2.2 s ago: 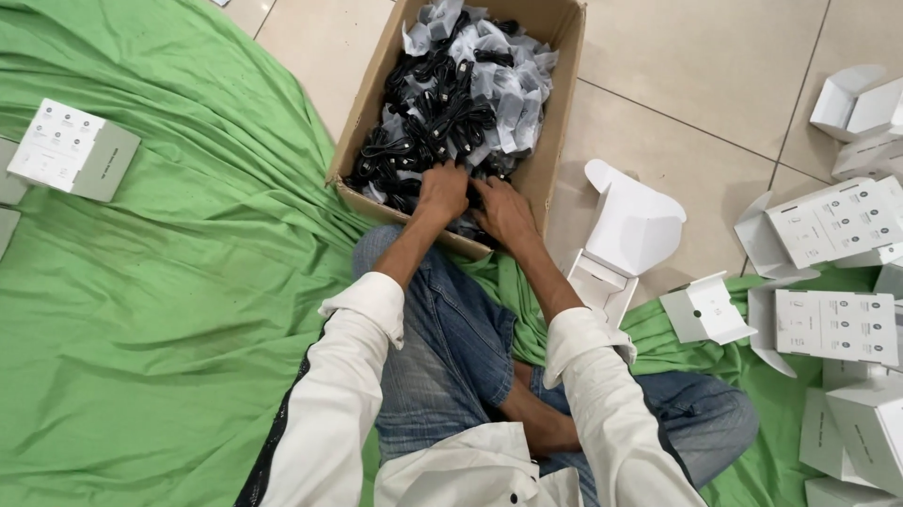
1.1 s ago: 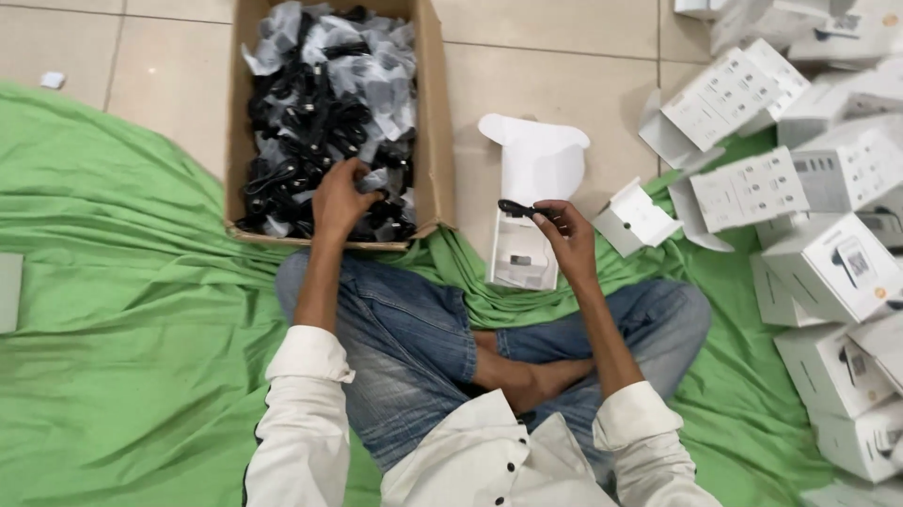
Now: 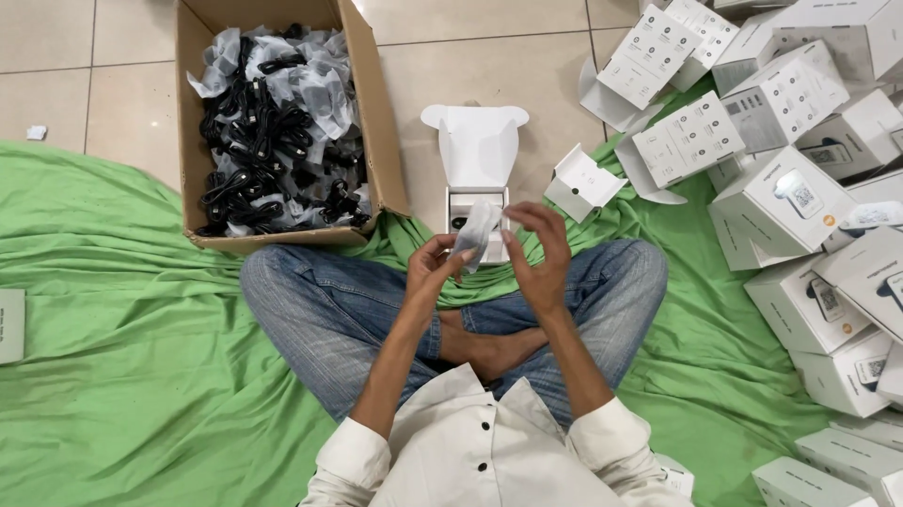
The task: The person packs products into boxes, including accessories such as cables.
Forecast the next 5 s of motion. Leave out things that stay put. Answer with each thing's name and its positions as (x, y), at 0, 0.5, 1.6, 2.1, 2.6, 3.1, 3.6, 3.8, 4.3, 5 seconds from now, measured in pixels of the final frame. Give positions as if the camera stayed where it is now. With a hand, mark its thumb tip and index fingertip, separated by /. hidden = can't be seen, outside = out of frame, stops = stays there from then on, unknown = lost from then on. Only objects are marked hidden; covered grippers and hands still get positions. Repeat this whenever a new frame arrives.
plastic-wrapped adapter: (474, 235) (472, 260) (474, 216) (476, 213) (477, 217) hidden hidden hidden hidden hidden
white cardboard insert: (583, 184) (583, 184) (583, 184) (583, 184) (574, 185) (491, 206) (476, 214) (472, 213) (476, 223) hidden
left hand: (469, 254)/(470, 242) (474, 265)/(474, 256) (469, 234)/(470, 177) (470, 230)/(474, 178) (475, 233)/(473, 174) (453, 226)/(447, 162) (449, 238)/(444, 184) (450, 240)/(442, 185) (466, 197)/(428, 163) (458, 222)/(446, 175)
right hand: (503, 236)/(509, 213) (472, 282)/(479, 235) (476, 231)/(478, 204) (495, 227)/(496, 200) (584, 215)/(619, 176) (527, 227)/(533, 172) (507, 234)/(502, 183) (501, 234)/(496, 180) (484, 192)/(509, 155) (494, 223)/(496, 181)

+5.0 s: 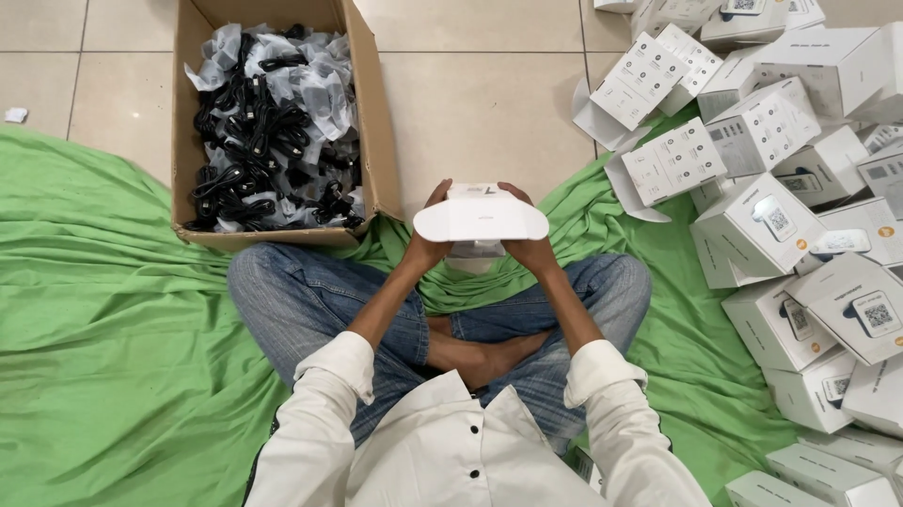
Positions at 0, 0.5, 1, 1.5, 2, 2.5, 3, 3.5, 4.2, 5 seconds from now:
left hand: (457, 225)/(448, 177) (461, 214)/(447, 206) (461, 278)/(436, 248) (458, 276)/(438, 252) (451, 259)/(436, 239) (455, 199)/(441, 183) (458, 233)/(440, 195) (461, 246)/(457, 235) (498, 213)/(500, 154) (698, 222)/(685, 182)
right hand: (494, 227)/(499, 186) (500, 228)/(518, 187) (502, 270)/(514, 252) (493, 273)/(510, 242) (492, 262)/(507, 228) (503, 202)/(512, 181) (500, 229)/(514, 203) (479, 265)/(482, 244) (497, 220)/(500, 178) (759, 270)/(804, 267)

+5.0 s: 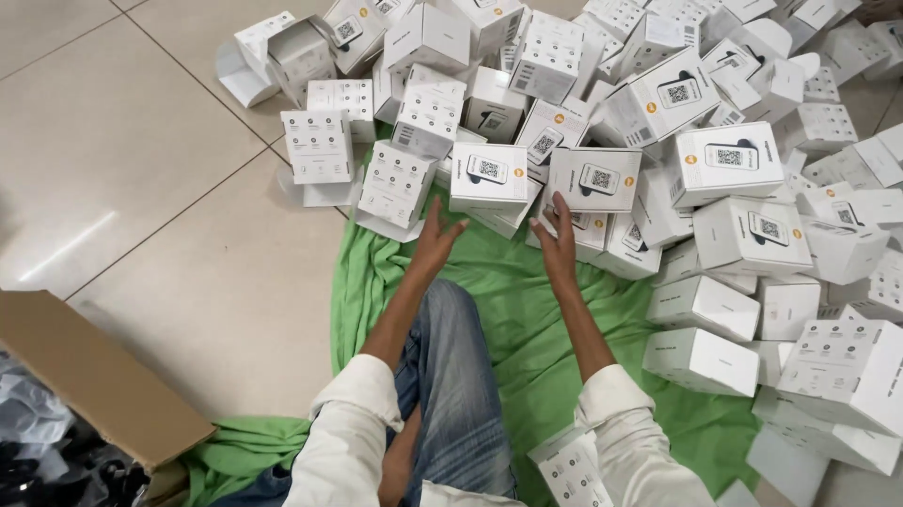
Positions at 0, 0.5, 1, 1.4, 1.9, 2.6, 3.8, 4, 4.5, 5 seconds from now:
white product box: (488, 179) (493, 205) (341, 301) (306, 366) (306, 389) (293, 366) (294, 367) (291, 370) (296, 367) (284, 357)
white cardboard insert: hidden hidden hidden hidden hidden (313, 344) (355, 241) stops
left hand: (465, 222)/(436, 196) (472, 218)/(435, 208) (324, 340)/(329, 331) (318, 398)/(326, 394) (312, 431)/(322, 419) (273, 371)/(251, 347) (305, 413)/(303, 397) (293, 408)/(293, 393) (290, 394)/(281, 372) (90, 483)/(86, 469)
right hand: (533, 222)/(557, 193) (528, 225)/(538, 221) (382, 287)/(384, 262) (324, 346)/(331, 313) (324, 342)/(326, 314) (330, 339)/(322, 317) (332, 391)/(316, 378) (328, 384)/(313, 375) (323, 379)/(307, 363) (119, 475)/(86, 484)

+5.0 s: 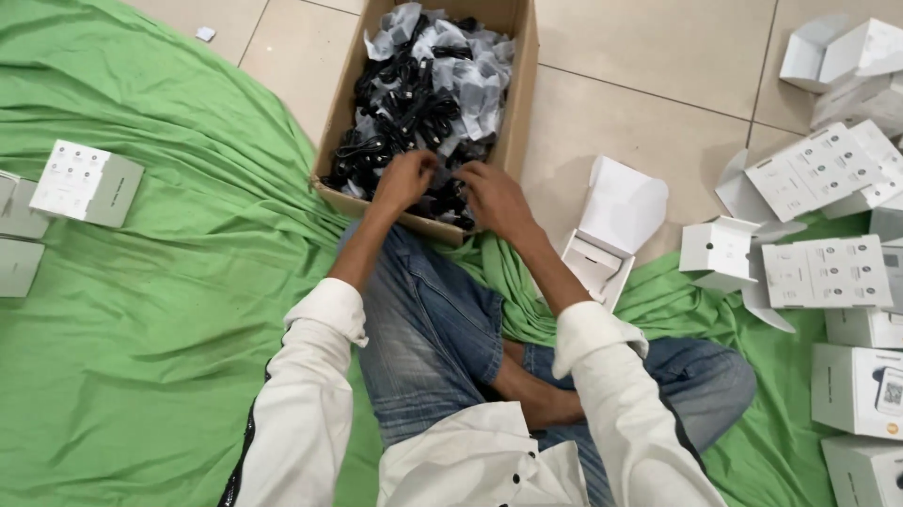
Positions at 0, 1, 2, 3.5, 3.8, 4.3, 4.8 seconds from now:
plastic-wrapped adapter: hidden (450, 167) (567, 282) (592, 318) (599, 319) (602, 325) (586, 320)
left hand: (431, 168)/(436, 157) (452, 179)/(446, 151) (567, 303)/(578, 271) (571, 330)/(579, 309) (576, 334)/(585, 308) (608, 322)/(600, 316) (614, 323)/(622, 297)
right hand: (468, 192)/(455, 174) (460, 192)/(463, 182) (584, 290)/(585, 266) (622, 330)/(643, 306) (627, 322)/(630, 314) (593, 346)/(603, 307) (575, 337)/(581, 314)

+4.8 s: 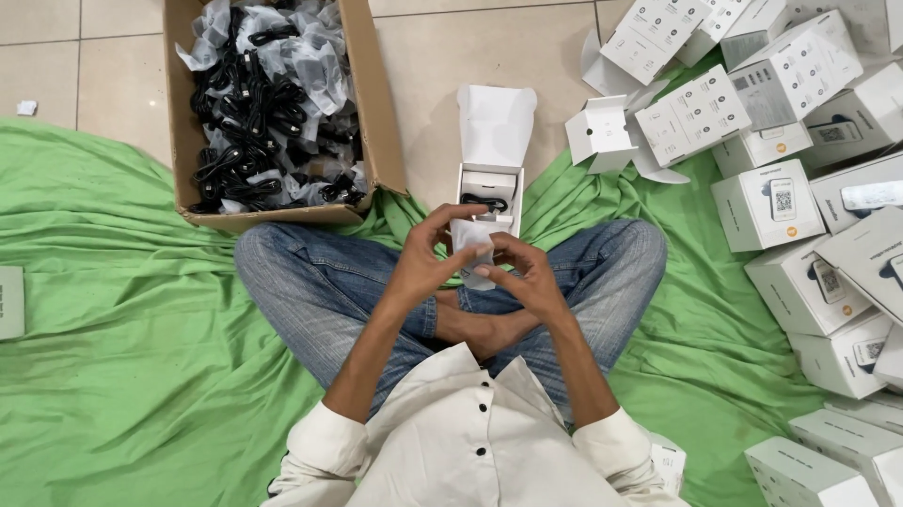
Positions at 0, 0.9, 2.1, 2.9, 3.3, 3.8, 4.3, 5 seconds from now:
white cardboard insert: (601, 134) (601, 134) (601, 134) (595, 136) (545, 164) (490, 196) stops
plastic-wrapped adapter: (473, 252) (478, 253) (485, 199) (490, 207) (486, 203) hidden hidden hidden
left hand: (487, 245)/(487, 219) (481, 270)/(483, 255) (471, 208)/(484, 158) (492, 225)/(488, 173) (494, 215)/(468, 142) (459, 218)/(459, 165) (466, 218)/(465, 165) (468, 219)/(464, 170)
right hand: (481, 271)/(479, 249) (485, 277)/(488, 231) (488, 212)/(490, 189) (585, 167)/(637, 143) (574, 186)/(607, 139) (521, 215)/(520, 158) (519, 221)/(518, 168) (520, 223)/(517, 171)

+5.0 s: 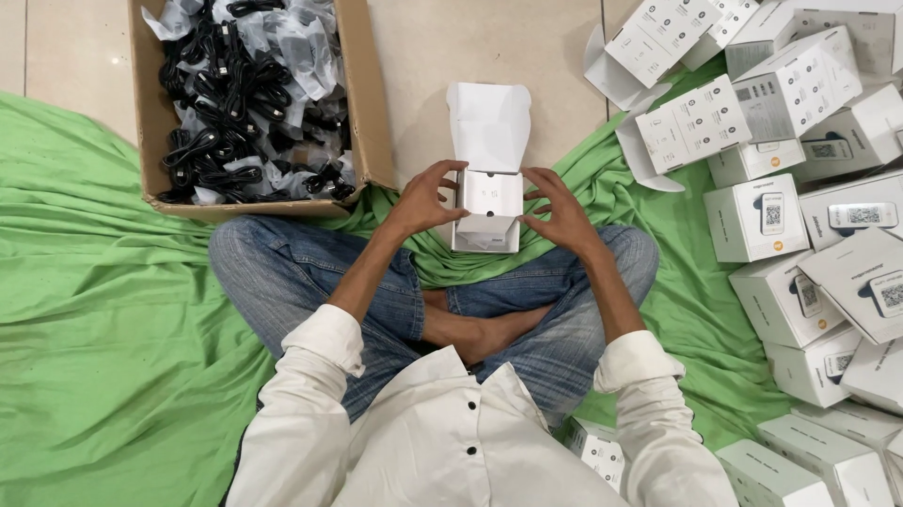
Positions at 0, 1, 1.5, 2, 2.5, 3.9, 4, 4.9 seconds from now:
white cardboard insert: (491, 199) (495, 198) (494, 200) (497, 197) (517, 204) (585, 204) (583, 207) (506, 189)
left hand: (466, 217)/(464, 164) (471, 217)/(471, 166) (469, 213)/(466, 163) (476, 204)/(466, 158) (464, 176)/(478, 172) (458, 214)/(462, 211) (454, 213)/(458, 213) (466, 209)/(473, 156)
right hand: (520, 224)/(520, 170) (521, 221)/(521, 167) (522, 220)/(521, 169) (524, 217)/(526, 167) (547, 230)/(557, 179) (607, 241)/(641, 206) (604, 241)/(638, 206) (541, 213)/(550, 162)

